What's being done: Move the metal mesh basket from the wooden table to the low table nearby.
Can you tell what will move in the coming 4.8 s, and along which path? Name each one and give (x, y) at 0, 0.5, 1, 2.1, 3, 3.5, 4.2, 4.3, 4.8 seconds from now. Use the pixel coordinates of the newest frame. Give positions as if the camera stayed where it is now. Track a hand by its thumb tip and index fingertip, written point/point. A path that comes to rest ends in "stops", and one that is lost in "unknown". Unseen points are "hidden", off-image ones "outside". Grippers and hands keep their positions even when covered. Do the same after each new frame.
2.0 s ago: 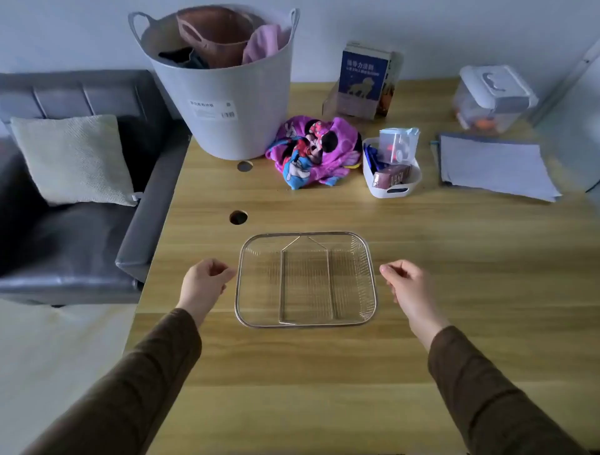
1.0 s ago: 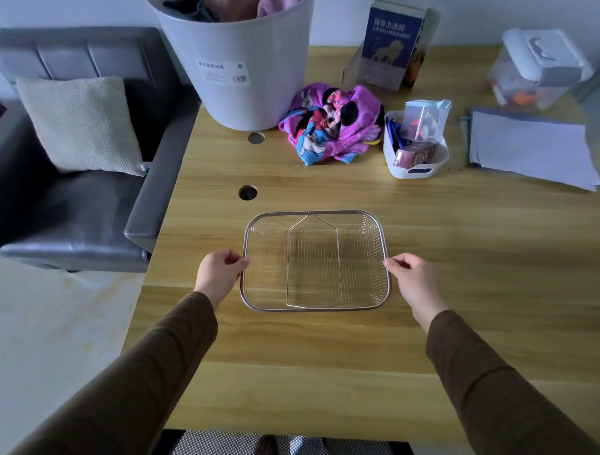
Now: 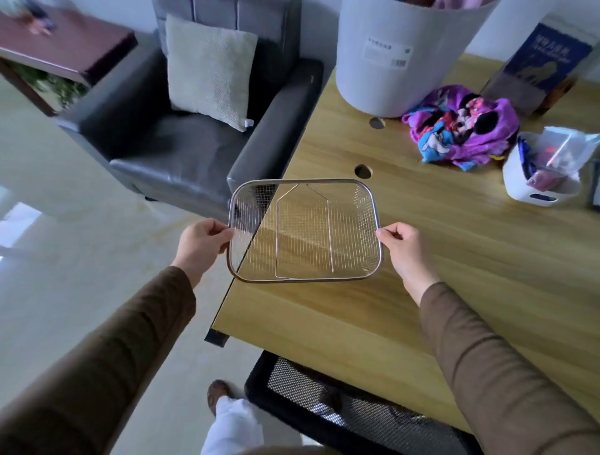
metal mesh basket: (305, 231) (175, 225) (127, 203) (38, 102) outside outside outside outside (70, 14)
left hand: (229, 233)/(229, 237) (104, 234)/(103, 239) (62, 215)/(58, 219) outside outside outside outside outside (61, 3)/(57, 3)
right hand: (377, 228)/(377, 239) (251, 216)/(253, 226) (195, 192)/(199, 201) (94, 100)/(97, 107) (35, 36)/(36, 42) (29, 9)/(31, 14) (58, 7)/(55, 10) (68, 12)/(65, 15) (85, 30)/(83, 34)

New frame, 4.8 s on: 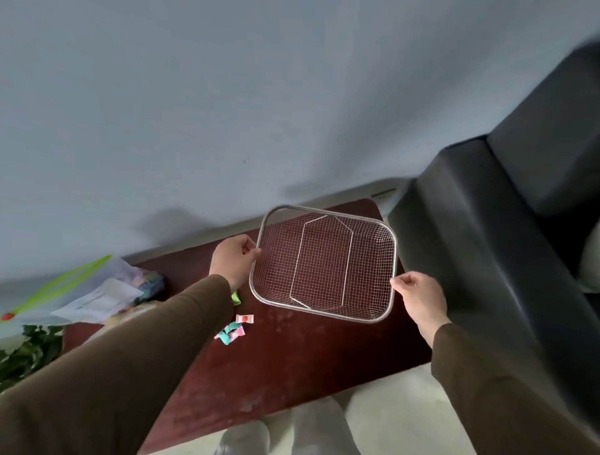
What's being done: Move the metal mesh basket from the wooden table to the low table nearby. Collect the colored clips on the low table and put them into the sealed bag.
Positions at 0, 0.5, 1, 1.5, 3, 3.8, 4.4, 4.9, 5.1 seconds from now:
large bunch of colored clips: (232, 326) (232, 326) (232, 326) (232, 326) (144, 312) (60, 274) (88, 291) (104, 285) (102, 284)
clear bag with green zipper: (89, 296) (89, 296) (89, 296) (89, 296) (89, 296) (100, 291) (92, 290) (85, 292) (81, 293)
left hand: (258, 249)/(255, 255) (265, 232)/(262, 234) (229, 254)/(228, 256) (179, 330)/(177, 335) (92, 329)/(90, 335) (40, 285)/(43, 293) (35, 282)/(39, 292) (39, 283)/(44, 293) (39, 285)/(45, 292)
right hand: (393, 277)/(392, 286) (385, 283)/(384, 292) (321, 275)/(326, 279) (210, 346)/(226, 299) (117, 316)/(116, 312) (28, 259)/(9, 272) (58, 283)/(39, 297) (73, 279)/(79, 275) (73, 280)/(89, 278)

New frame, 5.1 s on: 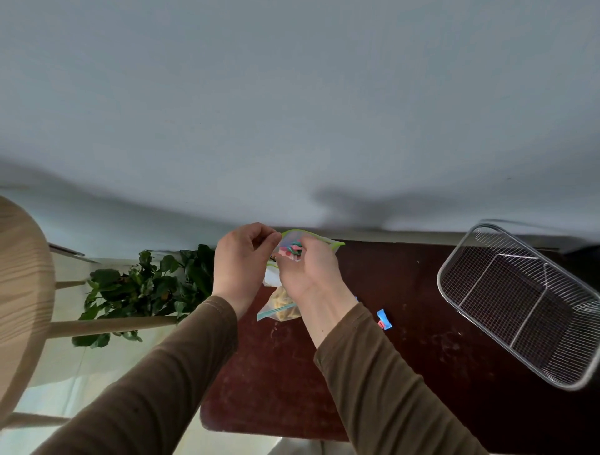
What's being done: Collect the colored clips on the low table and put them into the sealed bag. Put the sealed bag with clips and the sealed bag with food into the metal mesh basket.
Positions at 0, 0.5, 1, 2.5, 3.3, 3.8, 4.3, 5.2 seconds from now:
small bunch of blue and red clips: (382, 320) (382, 320) (382, 320) (309, 260) (289, 256) hidden hidden hidden
clear bag with green zipper: (292, 255) (294, 262) (294, 262) (286, 263) (282, 263) (284, 261) (279, 265) (292, 262)
left hand: (276, 235)/(278, 244) (310, 275)/(309, 276) (344, 331)/(345, 336) (279, 252)/(273, 249) (271, 245)/(270, 246) (243, 263)/(243, 257) (239, 260)/(240, 264) (244, 259)/(242, 253)
right hand: (297, 240)/(293, 242) (355, 268)/(349, 255) (357, 336)/(377, 300) (314, 228)/(304, 244) (301, 236)/(295, 238) (244, 267)/(247, 254) (255, 253)/(259, 258) (342, 242)/(344, 234)

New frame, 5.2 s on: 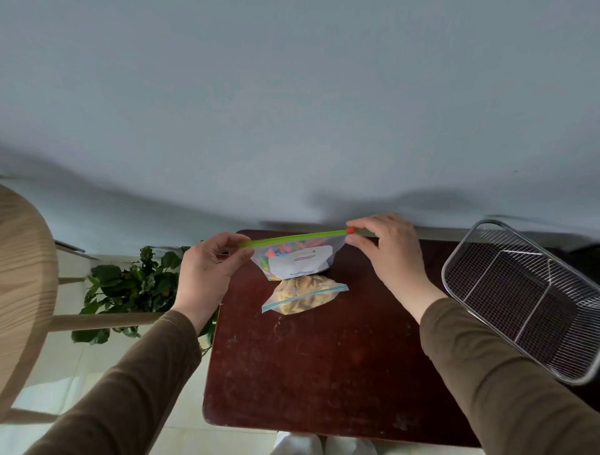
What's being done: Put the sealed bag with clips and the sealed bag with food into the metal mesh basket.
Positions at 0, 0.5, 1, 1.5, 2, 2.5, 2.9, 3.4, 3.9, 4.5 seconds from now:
large bunch of colored clips: (291, 255) (326, 249) (490, 237) (545, 274) (529, 277) (519, 278) stops
clear bag with green zipper: (297, 255) (324, 245) (482, 232) (556, 270) (552, 274) stops
small blue-zip bag of food: (304, 294) (304, 294) (304, 294) (304, 294) (304, 294) (304, 294) (304, 294) (301, 294) (372, 281) (516, 304)
left hand: (250, 249)/(248, 243) (282, 225)/(283, 226) (457, 191)/(460, 193) (550, 219)/(546, 222) (530, 229)/(533, 217) (385, 234)/(389, 227) (303, 283)/(299, 275) (287, 297)/(290, 296) (361, 268)/(367, 274) (529, 278)/(524, 282)
right hand: (348, 234)/(350, 226) (389, 222)/(387, 221) outside outside outside (471, 248)/(473, 240) (351, 278)/(351, 268) (335, 288)/(332, 284) (432, 277)/(419, 274) outside/(585, 317)

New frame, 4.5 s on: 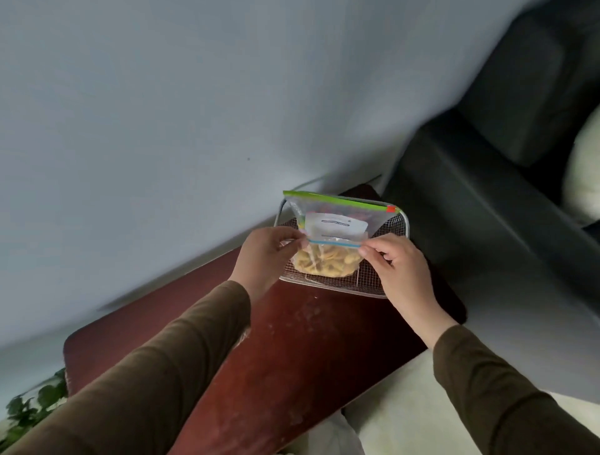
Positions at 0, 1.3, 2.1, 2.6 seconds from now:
metal mesh basket: (341, 244) (339, 246) (250, 270) (233, 280)
large bunch of colored clips: (336, 228) (336, 228) (236, 255) (219, 265)
clear bag with green zipper: (337, 218) (337, 218) (229, 255) (207, 267)
small blue-zip bag of food: (327, 258) (333, 262) (250, 289) (235, 299)
left hand: (303, 240)/(305, 244) (275, 233)/(273, 237) (180, 297)/(184, 302) (166, 314)/(170, 319)
right hand: (364, 247)/(360, 246) (406, 250)/(406, 256) (312, 239)/(313, 247) (291, 242)/(292, 249)

